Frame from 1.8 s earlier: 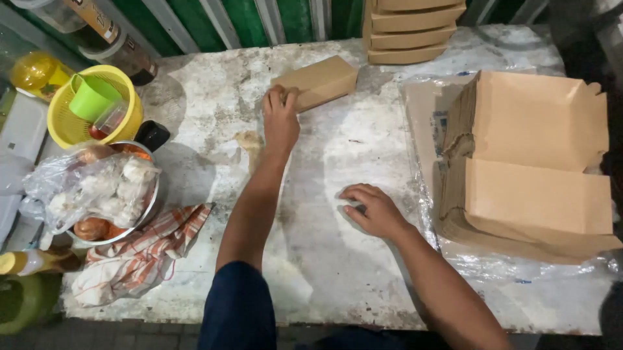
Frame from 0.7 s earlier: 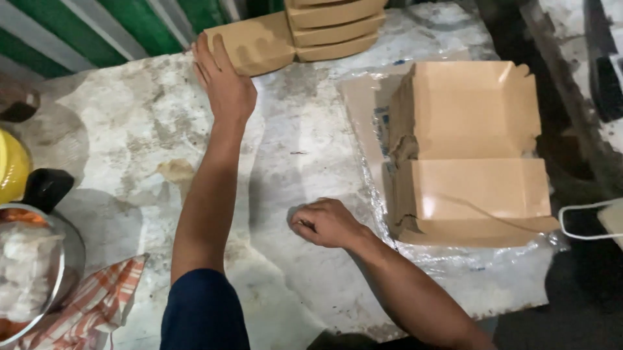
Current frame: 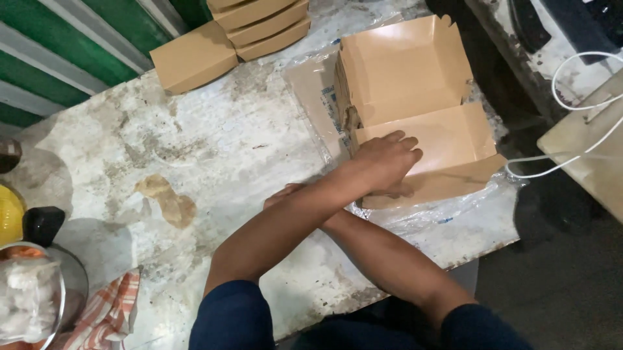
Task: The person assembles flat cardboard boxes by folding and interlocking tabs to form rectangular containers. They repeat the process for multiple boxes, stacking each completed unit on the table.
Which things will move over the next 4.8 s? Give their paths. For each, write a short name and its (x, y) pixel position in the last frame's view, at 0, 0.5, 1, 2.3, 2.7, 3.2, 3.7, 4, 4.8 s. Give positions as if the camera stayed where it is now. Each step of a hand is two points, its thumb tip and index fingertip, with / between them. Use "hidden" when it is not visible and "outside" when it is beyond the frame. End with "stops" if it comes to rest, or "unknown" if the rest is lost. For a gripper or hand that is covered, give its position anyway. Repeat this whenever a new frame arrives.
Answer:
foldable brown cardboard box blank: (417, 112) (423, 104) (368, 71) (244, 160) (258, 144) (258, 146) (266, 138) (259, 144) (229, 160)
left hand: (408, 196)/(414, 158) (408, 168)/(401, 170) (281, 137)/(291, 127) (285, 198)/(281, 191) (205, 198)/(188, 195) (245, 206)/(235, 195) (297, 216)/(288, 209) (298, 213)/(295, 218) (280, 200)/(282, 198)
right hand: (292, 194)/(300, 197) (300, 164)/(309, 170) (292, 172)/(280, 182) (293, 167)/(283, 161) (306, 164)/(304, 142) (298, 164)/(299, 139) (299, 164)/(313, 138) (301, 180)/(302, 138) (295, 187)/(288, 176)

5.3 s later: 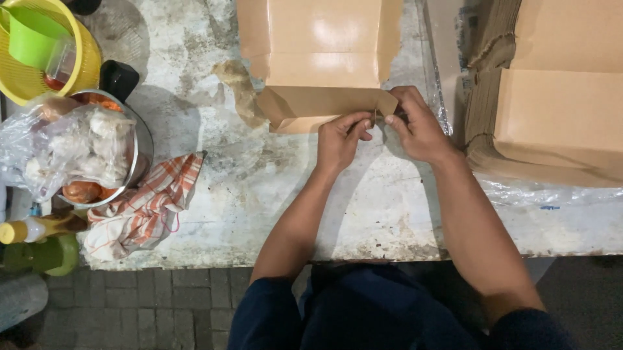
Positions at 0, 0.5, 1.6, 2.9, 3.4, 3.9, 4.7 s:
foldable brown cardboard box blank: (322, 66) (333, 56) (328, 57) (364, 43) (365, 45) (378, 40) (372, 42)
left hand: (367, 121)/(370, 115) (369, 126)/(372, 116) (370, 124)/(373, 110) (314, 99)/(302, 88) (330, 113)/(332, 106) (347, 122)/(338, 104) (354, 126)/(346, 109)
right hand: (388, 115)/(385, 98) (387, 117)/(388, 100) (381, 124)/(383, 110) (421, 97)/(426, 85) (346, 151)/(346, 130) (363, 123)/(363, 115) (363, 124)/(364, 118)

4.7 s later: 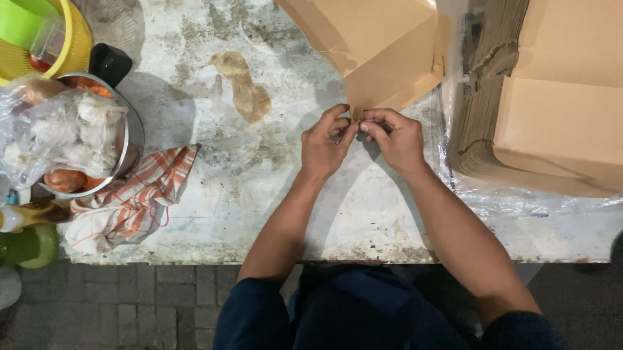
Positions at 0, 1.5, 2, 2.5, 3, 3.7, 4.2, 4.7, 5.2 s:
foldable brown cardboard box blank: (378, 41) (340, 83) (338, 169) (343, 98) (311, 101) (327, 101) (323, 98) (317, 101) (320, 102)
left hand: (356, 125)/(348, 107) (261, 109)/(268, 99) (266, 125)/(288, 126) (309, 118)/(311, 112) (361, 118)/(349, 111) (359, 131)/(356, 123) (349, 121)/(345, 113) stops
right hand: (364, 124)/(365, 118) (416, 112)/(426, 69) (376, 133)/(389, 90) (399, 108)/(407, 94) (354, 141)/(357, 126) (367, 118)/(385, 94) (372, 116)/(371, 114) (364, 121)/(361, 126) (362, 129)/(359, 131)

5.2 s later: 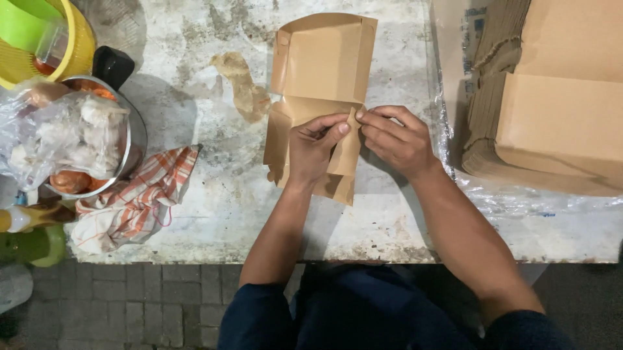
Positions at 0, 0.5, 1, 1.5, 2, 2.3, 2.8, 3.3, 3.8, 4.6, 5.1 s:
foldable brown cardboard box blank: (319, 101) (310, 101) (305, 104) (323, 86) (366, 71) (357, 76) (388, 75) (403, 84) (407, 83) (411, 87) (422, 84)
left hand: (348, 123)/(346, 115) (348, 125)/(342, 114) (355, 124)/(351, 115) (368, 137)/(365, 107) (298, 99)/(268, 85) (314, 102)/(297, 74) (344, 118)/(334, 97) (345, 123)/(360, 113) (344, 122)/(363, 113) (350, 129)/(362, 125) (354, 137)/(358, 123)
right hand: (361, 129)/(359, 130) (357, 130)/(357, 131) (366, 127)/(358, 129) (375, 111)/(377, 99) (416, 91)/(425, 80) (405, 92)/(404, 76) (374, 123)/(377, 107) (373, 126)/(373, 120) (379, 125)/(380, 119) (369, 137)/(384, 120) (386, 120)/(394, 106)

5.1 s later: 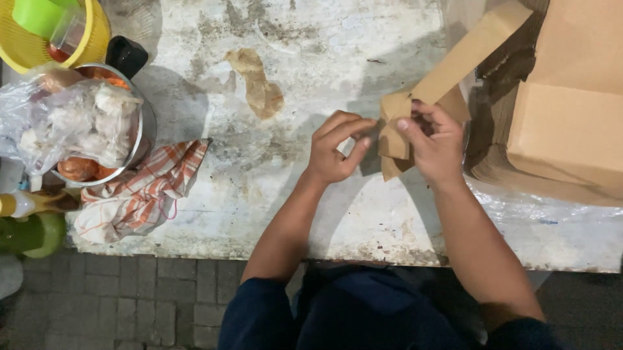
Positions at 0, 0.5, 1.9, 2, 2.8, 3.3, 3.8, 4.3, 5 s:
foldable brown cardboard box blank: (438, 87) (455, 99) (405, 99) (373, 96) (376, 55) (396, 89) (393, 92) (399, 89) (405, 93)
left hand: (370, 137)/(375, 122) (391, 156)/(386, 156) (357, 120)/(328, 89) (330, 105)/(310, 91) (309, 103)/(279, 72) (381, 138)/(377, 127) (368, 137)/(377, 140) (367, 133)/(379, 136) (369, 147)/(384, 136)
right hand: (400, 122)/(409, 109) (412, 127)/(421, 112) (368, 144)/(372, 136) (400, 124)/(396, 111) (387, 121)/(387, 114) (388, 132)/(393, 125) (387, 133)/(383, 131) (393, 128)/(388, 131) (395, 132)/(387, 129)

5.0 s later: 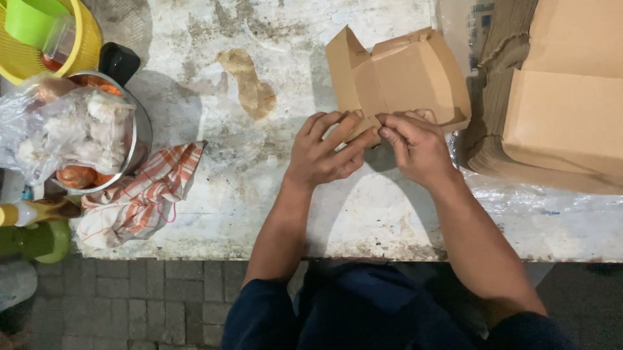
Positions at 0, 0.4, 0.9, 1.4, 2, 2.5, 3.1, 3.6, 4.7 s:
foldable brown cardboard box blank: (394, 86) (394, 86) (407, 86) (407, 83) (382, 96) (336, 80) (334, 77) (326, 97) (356, 65)
left hand: (360, 142)/(374, 131) (362, 137)/(372, 131) (363, 129)/(353, 106) (355, 126)/(358, 99) (341, 109)/(322, 76) (304, 97)/(301, 85) (313, 110)/(306, 86) (336, 114)/(291, 72) (341, 116)/(310, 76)
right hand: (386, 126)/(378, 124) (382, 130)/(376, 122) (382, 126)/(377, 121) (373, 132)/(372, 126) (354, 159)/(348, 167) (368, 146)/(373, 134) (390, 119)/(423, 86) (360, 139)/(366, 112) (402, 109)/(410, 75)

